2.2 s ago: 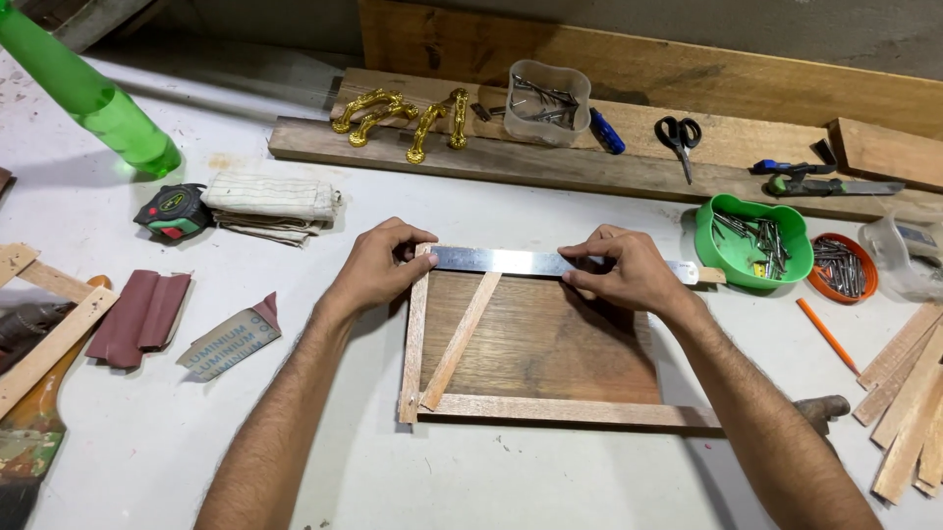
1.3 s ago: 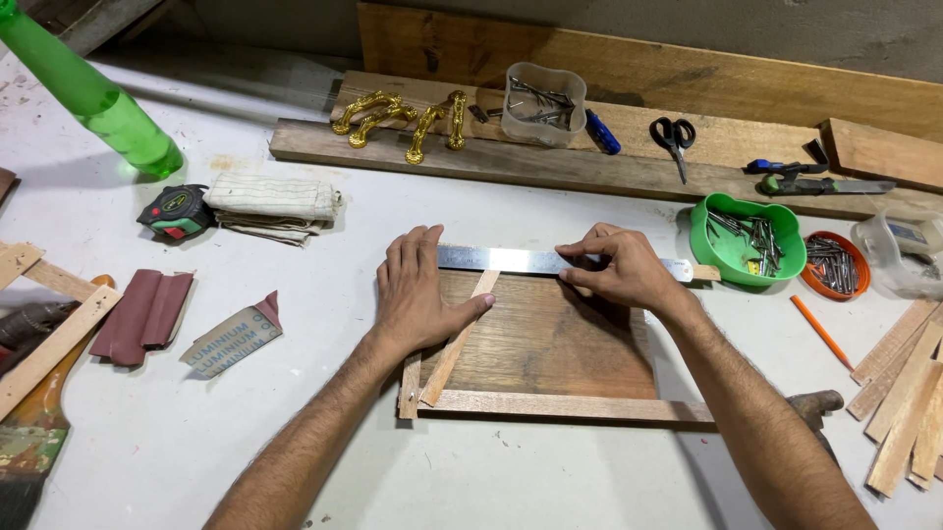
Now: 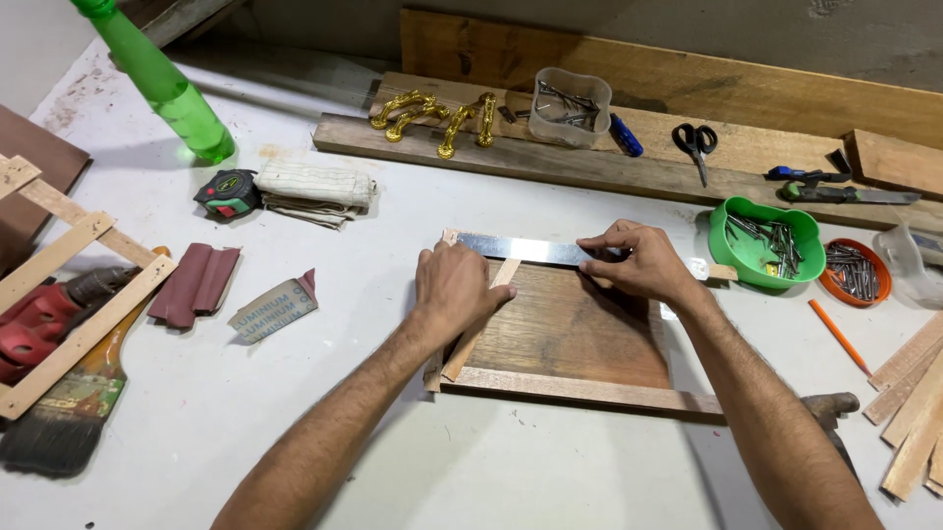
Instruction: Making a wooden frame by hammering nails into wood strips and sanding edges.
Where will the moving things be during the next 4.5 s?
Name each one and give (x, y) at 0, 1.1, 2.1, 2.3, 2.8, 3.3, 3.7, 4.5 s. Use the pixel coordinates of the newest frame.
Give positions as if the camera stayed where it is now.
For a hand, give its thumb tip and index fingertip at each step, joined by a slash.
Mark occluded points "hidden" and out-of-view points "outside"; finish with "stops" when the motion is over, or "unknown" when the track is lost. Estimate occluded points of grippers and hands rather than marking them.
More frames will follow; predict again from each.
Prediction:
steel ruler: (576, 256) (577, 259) (577, 239) (579, 215) (567, 219) stops
left hand: (513, 299)/(477, 299) (506, 295)/(488, 283) (499, 291)/(478, 287) (499, 289)/(479, 283) (496, 264)/(468, 255) (678, 264)/(652, 239) (805, 333)/(782, 301) (884, 265)/(889, 250)
right hand: (583, 268)/(581, 247) (585, 271)/(582, 250) (585, 255)/(582, 235) (581, 230)/(582, 206) (610, 221)/(607, 198) (864, 305)/(877, 261) outside (916, 280)/(922, 262)

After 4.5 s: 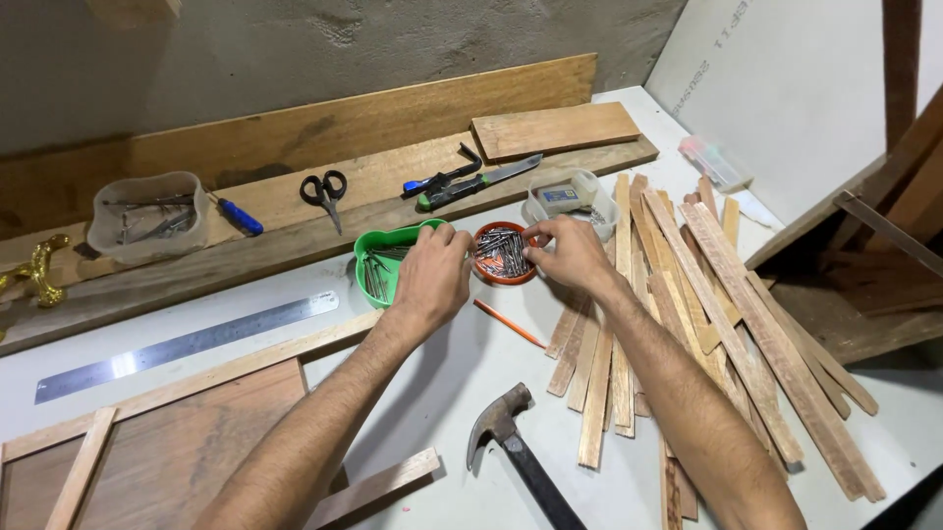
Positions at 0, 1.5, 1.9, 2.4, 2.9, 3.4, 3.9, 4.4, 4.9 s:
black-handled claw hammer: (551, 498) (551, 498) (566, 466) (374, 447) (239, 451) (241, 449) (228, 452) (178, 445) (179, 448)
small metal nail: hidden hidden hidden (26, 438) (11, 458) (87, 424) (104, 421) stops
left hand: (472, 264)/(470, 249) (463, 365)/(457, 359) (379, 386)/(374, 366) (40, 432)/(38, 427) (13, 457)/(14, 451) (91, 431)/(87, 426) (107, 428)/(102, 424) (107, 431)/(100, 433) (105, 434)/(103, 434)
right hand: (529, 253)/(528, 235) (499, 451)/(523, 417) (514, 440)/(533, 435) (313, 400)/(310, 414) (172, 424)/(180, 439) (173, 431)/(183, 445) (157, 435)/(163, 451) (100, 432)/(125, 443) (95, 436)/(125, 438)

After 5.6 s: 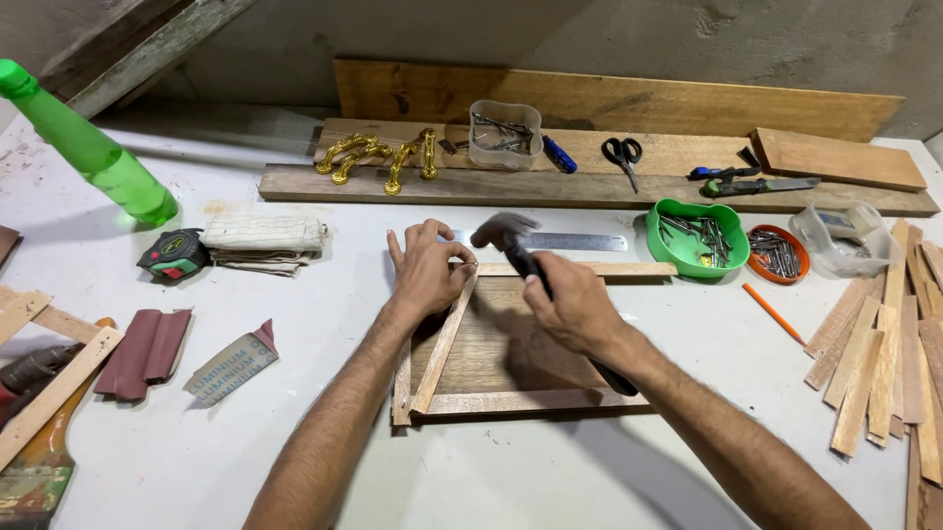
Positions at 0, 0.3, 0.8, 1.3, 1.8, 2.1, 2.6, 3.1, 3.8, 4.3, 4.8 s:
black-handled claw hammer: (564, 306) (575, 311) (583, 304) (577, 300) (572, 311) (570, 319) (695, 356) (813, 397) (806, 451) (783, 422) (783, 422)
left hand: (474, 274)/(469, 270) (477, 274)/(466, 269) (469, 307)/(454, 302) (469, 307)/(454, 302) (468, 308)/(457, 305) (472, 308)/(457, 300) (460, 245)/(448, 246) (724, 374)/(738, 285) (745, 374)/(747, 336) (817, 381)/(818, 348) (789, 365)/(791, 327)
right hand: (529, 276)/(530, 277) (542, 274)/(547, 287) (548, 271)/(549, 269) (541, 270)/(540, 260) (538, 279)/(533, 265) (539, 286)/(540, 294) (661, 317)/(651, 319) (784, 373)/(785, 353) (789, 395)/(802, 388) (876, 404)/(887, 400) (835, 340)/(842, 333)

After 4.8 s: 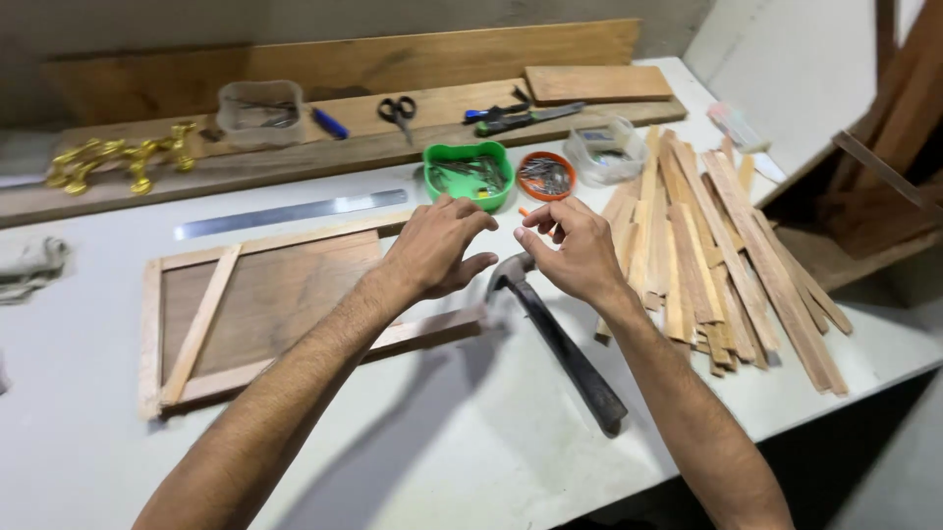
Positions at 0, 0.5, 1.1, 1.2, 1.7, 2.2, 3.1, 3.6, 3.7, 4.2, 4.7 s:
sandpaper piece with gray printed backing: outside outside outside outside outside outside (289, 271) (267, 282) (263, 282) (241, 289) (235, 302)
left hand: (493, 263)/(491, 231) (259, 315)/(229, 279) outside outside outside outside (275, 271)/(292, 254) (257, 278)/(247, 256) (254, 278)/(243, 255) (225, 287)/(224, 262) (224, 282)/(220, 276)
right hand: (519, 231)/(528, 224) (291, 303)/(301, 275) (11, 361)/(28, 329) outside outside (3, 303)/(1, 293) (307, 232)/(300, 225) (286, 248)/(279, 240) (282, 248)/(274, 245) (258, 255)/(254, 266) (245, 263)/(245, 269)

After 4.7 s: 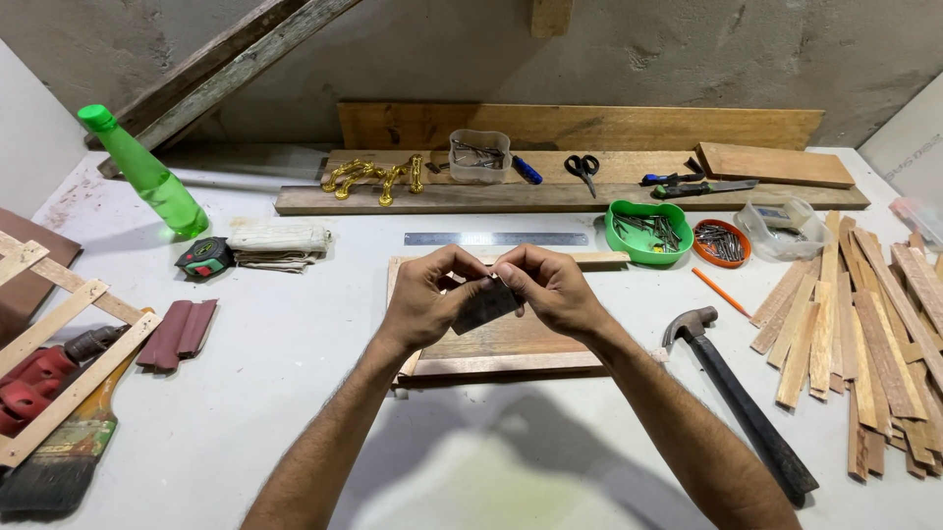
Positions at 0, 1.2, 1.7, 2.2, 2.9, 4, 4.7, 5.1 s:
sandpaper piece with gray printed backing: (485, 302) (495, 293) (477, 305) (452, 308) (427, 301) (433, 286) (429, 340) (425, 334)
left hand: (489, 284)/(485, 279) (499, 276)/(483, 263) (487, 276)/(483, 270) (446, 273)/(469, 291) (426, 266)/(428, 273) (421, 302)/(429, 294) (407, 349)/(419, 341) (411, 348)/(423, 327)
right hand: (505, 272)/(495, 278) (511, 278)/(508, 269) (500, 283)/(491, 274) (476, 281)/(472, 284) (440, 286)/(438, 284) (447, 289)/(434, 270) (476, 368)/(437, 350) (451, 356)/(428, 334)

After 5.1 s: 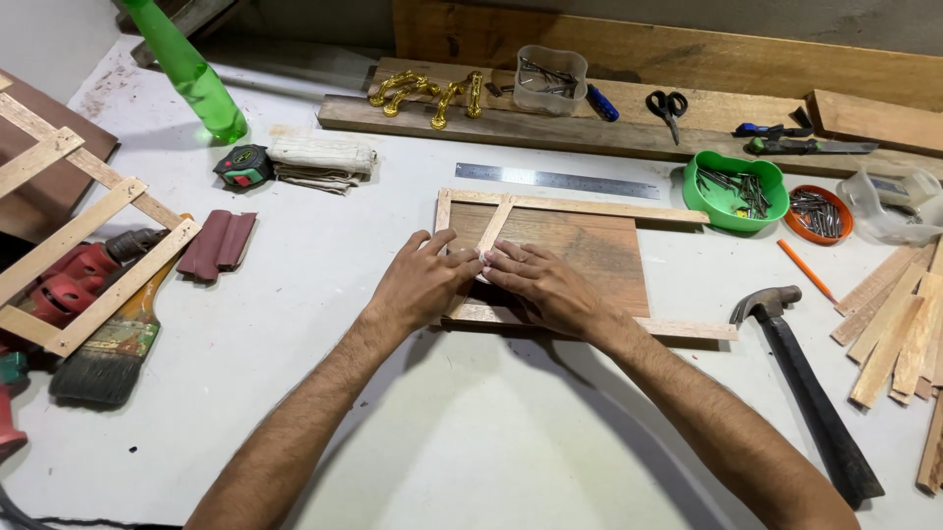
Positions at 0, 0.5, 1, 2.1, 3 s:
sandpaper piece with gray printed backing: (482, 269) (489, 238) (490, 232) (483, 226) (491, 213)
left hand: (465, 283)/(480, 262) (473, 261)/(481, 239) (471, 245)/(485, 233) (457, 242)/(473, 231) (470, 227)/(475, 223)
right hand: (507, 296)/(485, 270) (519, 265)/(490, 248) (537, 258)/(494, 236) (531, 262)/(490, 238) (529, 245)/(496, 221)

